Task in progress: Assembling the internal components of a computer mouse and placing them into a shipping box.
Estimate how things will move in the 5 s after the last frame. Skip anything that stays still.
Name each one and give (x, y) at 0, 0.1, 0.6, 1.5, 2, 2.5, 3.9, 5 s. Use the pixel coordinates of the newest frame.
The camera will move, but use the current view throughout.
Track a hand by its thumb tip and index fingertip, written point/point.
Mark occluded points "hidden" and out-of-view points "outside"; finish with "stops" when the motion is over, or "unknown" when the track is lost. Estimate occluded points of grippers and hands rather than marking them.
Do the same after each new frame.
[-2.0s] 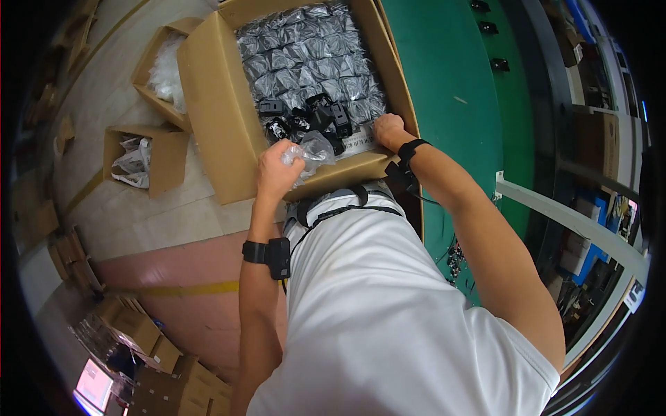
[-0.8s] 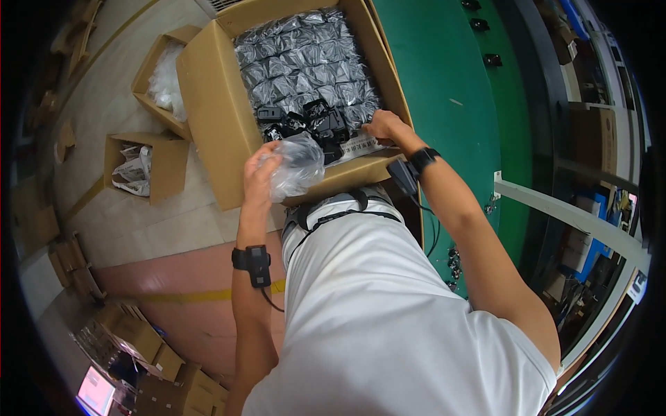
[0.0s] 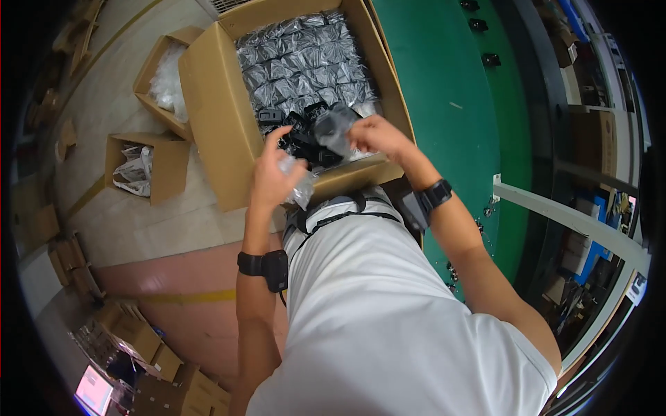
bunch of clear plastic bags: (298, 182) (314, 173) (293, 186) (295, 167) (267, 180) (273, 159) (298, 193) (310, 188)
small clear plastic bag: (335, 130) (322, 145) hidden hidden hidden hidden hidden hidden
small clear plastic bag: hidden hidden hidden hidden hidden hidden (321, 127) (313, 164)
left hand: (295, 163)/(285, 139) (322, 174)/(323, 141) (284, 169)/(287, 159) (283, 154)/(281, 146) (246, 166)/(255, 154) (249, 150)/(261, 140) (291, 186)/(288, 177) (315, 184)/(302, 175)
right hand: (349, 130)/(350, 142) (327, 158)/(329, 170) (347, 97)/(353, 110) (326, 123)/(327, 139) (335, 106)/(338, 105) (355, 99)/(356, 102) (335, 127)/(331, 121) (328, 175)/(334, 178)

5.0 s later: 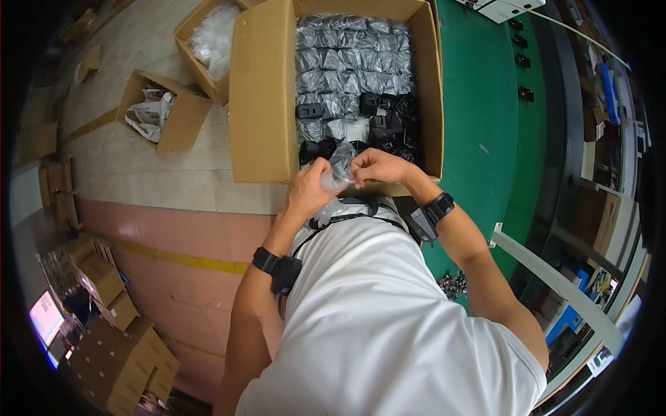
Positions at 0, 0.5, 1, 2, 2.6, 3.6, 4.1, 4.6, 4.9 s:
bunch of clear plastic bags: (332, 183) (312, 193) (332, 195) (343, 163) (339, 165) (323, 168) (345, 158) (333, 182) (331, 177)
small clear plastic bag: hidden (331, 128) (338, 165) hidden hidden hidden hidden hidden hidden
left hand: (338, 181)/(328, 168) (312, 187)/(303, 181) (340, 187)/(333, 178) (346, 155)/(339, 138) (340, 151)/(335, 151) (325, 163)/(314, 141) (356, 173)/(330, 123) (332, 182)/(325, 165) (335, 172)/(325, 151)
right hand: (353, 176)/(357, 181) (336, 142)/(344, 135) (350, 175)/(348, 181) (355, 142)/(358, 146) (353, 113)/(347, 79) (352, 125)/(351, 122) (361, 147)/(360, 143) (320, 101)/(322, 96) (309, 124)/(324, 119)

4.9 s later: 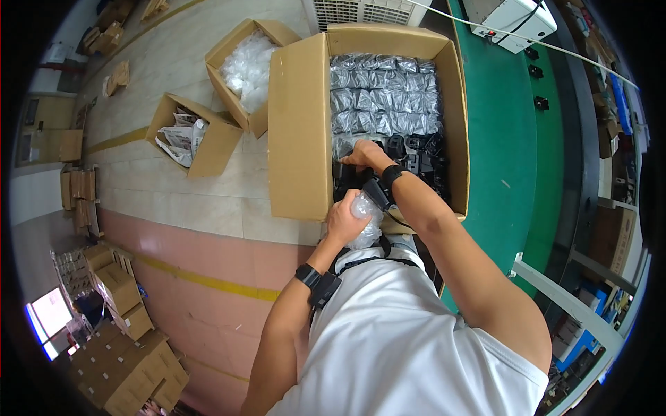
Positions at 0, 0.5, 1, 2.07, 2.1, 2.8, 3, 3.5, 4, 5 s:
small clear plastic bag: hidden (364, 123) (364, 123) (381, 125) (377, 125) (374, 185) hidden hidden hidden hidden
small clear plastic bag: hidden hidden hidden hidden hidden (408, 123) (404, 123) (384, 157) hidden hidden
small clear plastic bag: hidden hidden hidden hidden hidden hidden hidden (418, 125) (413, 125) (394, 180)
left hand: (368, 211)/(359, 192) (370, 211)/(360, 191) (370, 210)/(357, 202) (369, 210)/(357, 201) (368, 210)/(356, 201) (366, 209)/(361, 192) (364, 207)/(356, 195) (365, 211)/(360, 197) (363, 211)/(355, 198) (370, 213)/(370, 184)
right hand: (343, 163)/(356, 159) (359, 163)/(363, 169) (371, 134)/(379, 123) (383, 135)/(389, 130) (383, 132)/(390, 126) (381, 162)/(378, 164) (401, 134)/(410, 133) (373, 184)/(374, 186) (399, 136)/(413, 132) (373, 206)/(375, 204)

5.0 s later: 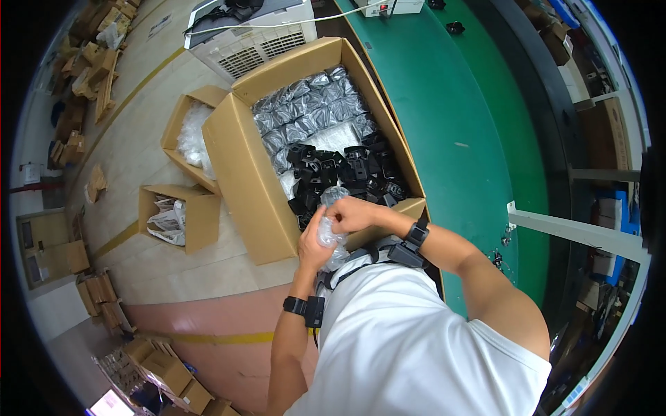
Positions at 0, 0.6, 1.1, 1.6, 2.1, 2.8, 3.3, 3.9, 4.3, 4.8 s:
small clear plastic bag: (365, 126) (364, 124) (362, 126) (363, 122) (363, 120) (318, 161) (329, 172) (318, 180) (316, 178) (310, 182)
small clear plastic bag: hidden hidden hidden hidden (286, 160) (286, 160) (286, 160) (290, 162) (298, 167) hidden
right hand: (334, 225)/(337, 221) (361, 130)/(365, 128) (356, 143)/(372, 133) (365, 131)/(372, 131) (363, 127)/(373, 123) (314, 129)/(313, 132) (312, 167)/(315, 156) (298, 166)/(303, 165) (303, 155)/(310, 153) (285, 136)/(285, 132)

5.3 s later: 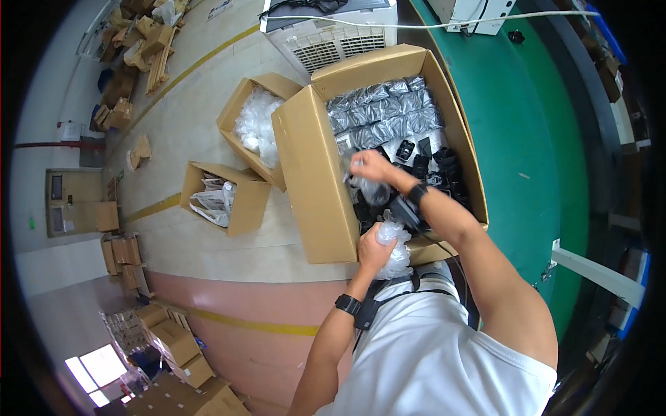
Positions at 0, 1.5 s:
small clear plastic bag: (375, 191) (387, 169)
small clear plastic bag: (352, 168) (374, 163)
right hand: (351, 170)/(352, 166) (380, 139)/(388, 146)

